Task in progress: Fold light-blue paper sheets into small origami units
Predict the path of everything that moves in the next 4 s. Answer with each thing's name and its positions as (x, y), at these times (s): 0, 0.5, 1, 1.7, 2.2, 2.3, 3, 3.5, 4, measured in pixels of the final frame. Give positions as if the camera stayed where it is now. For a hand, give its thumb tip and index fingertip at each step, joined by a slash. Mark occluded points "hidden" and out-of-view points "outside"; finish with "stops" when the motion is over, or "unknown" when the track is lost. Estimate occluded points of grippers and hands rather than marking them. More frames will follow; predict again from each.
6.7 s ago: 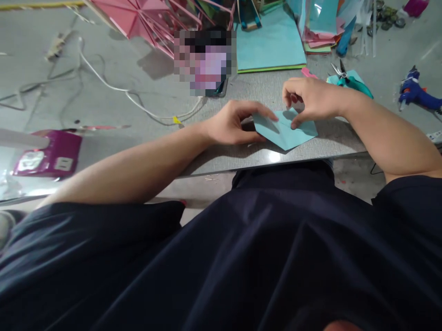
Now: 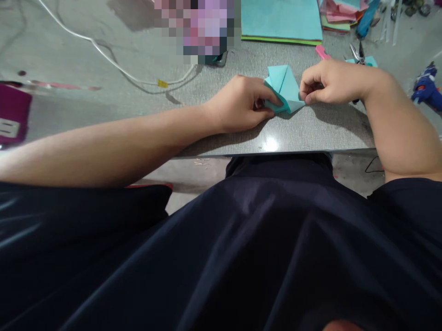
left hand: (271, 111)/(282, 111) (275, 112)/(282, 107) (274, 112)/(281, 108) (277, 106)/(281, 104) (276, 105)/(283, 106) (274, 102)/(284, 105) (268, 102)/(275, 106) (271, 101)/(269, 102) (268, 105)/(271, 103)

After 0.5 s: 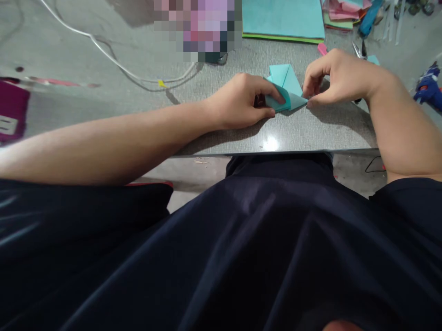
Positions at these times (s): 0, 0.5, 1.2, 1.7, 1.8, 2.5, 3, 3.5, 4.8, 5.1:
left hand: (276, 111)/(283, 107) (275, 112)/(282, 107) (278, 105)/(282, 103) (277, 104)/(284, 105) (276, 101)/(285, 104) (269, 101)/(276, 105) (272, 100)/(270, 102) (269, 104)/(272, 102) (270, 103)/(272, 111) (273, 111)/(274, 114)
right hand: (307, 106)/(308, 101) (309, 104)/(312, 104) (298, 108)/(307, 103) (300, 106)/(305, 104) (301, 104)/(305, 103) (299, 104)/(303, 105) (295, 109)/(304, 104) (296, 107)/(303, 104) (293, 110)/(303, 104) (297, 107)/(302, 104)

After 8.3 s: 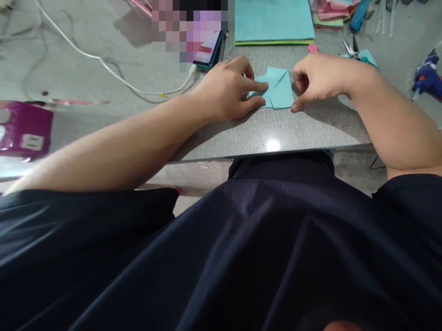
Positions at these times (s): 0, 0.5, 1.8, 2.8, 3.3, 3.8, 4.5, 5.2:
light-blue folded origami paper: (276, 89) (271, 89) (273, 88) (276, 87) (281, 99) (287, 86) (279, 98) (281, 84)
right hand: (291, 114)/(304, 96) (275, 112)/(267, 98) (282, 87)/(281, 95) (269, 125)/(253, 62) (276, 114)/(283, 103) (284, 94)/(281, 90) (276, 99)/(280, 98) (295, 92)/(283, 86)

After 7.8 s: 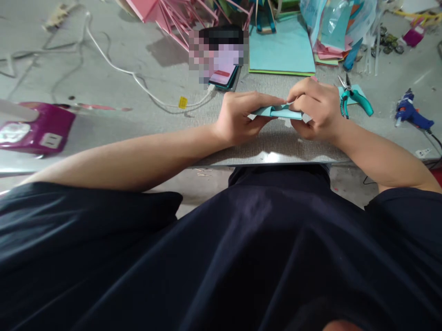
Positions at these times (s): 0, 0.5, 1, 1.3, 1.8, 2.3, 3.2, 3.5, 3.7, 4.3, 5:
light-blue folded origami paper: (279, 112) (277, 109) (277, 114) (277, 115) (278, 113) (278, 116) (287, 121) (282, 117) (281, 117) (281, 104) (275, 117)
left hand: (275, 117)/(285, 106) (273, 118)/(281, 97) (269, 116)/(278, 94) (267, 117)/(276, 93) (270, 118)/(277, 88) (267, 114)/(277, 105) (267, 130)/(266, 122) (264, 131)/(258, 116) (258, 132)/(253, 116) (272, 110)/(272, 107) (277, 117)/(279, 114)
right hand: (287, 117)/(282, 112) (283, 119)/(284, 113) (283, 119)/(276, 111) (287, 125)/(275, 112) (290, 120)/(271, 110) (285, 119)/(274, 112) (283, 110)/(275, 112) (284, 109)/(277, 114) (286, 111)/(275, 112) (290, 109)/(277, 95) (284, 120)/(273, 112)

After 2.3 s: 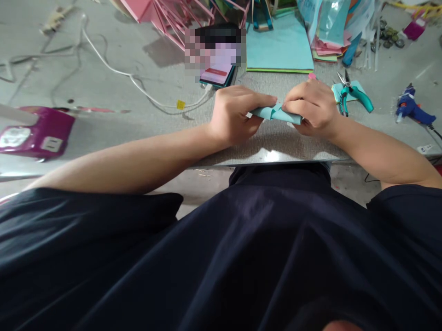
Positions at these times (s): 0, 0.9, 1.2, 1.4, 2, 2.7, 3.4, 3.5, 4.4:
light-blue folded origami paper: (276, 114) (286, 119) (281, 116) (280, 115) (279, 102) (273, 115) (276, 106) (278, 103) (283, 98)
left hand: (265, 113)/(275, 104) (266, 129)/(264, 121) (263, 130)/(257, 115) (257, 131)/(252, 115) (270, 108)/(271, 105) (276, 116)/(278, 112) (274, 111)/(279, 102) (271, 110)/(280, 100) (263, 96)/(269, 97)
right hand: (284, 117)/(273, 111) (281, 108)/(274, 110) (282, 107)/(276, 112) (284, 109)/(274, 110) (288, 107)/(275, 93) (282, 118)/(271, 110) (286, 106)/(276, 102) (287, 104)/(276, 100) (284, 103)/(282, 99)

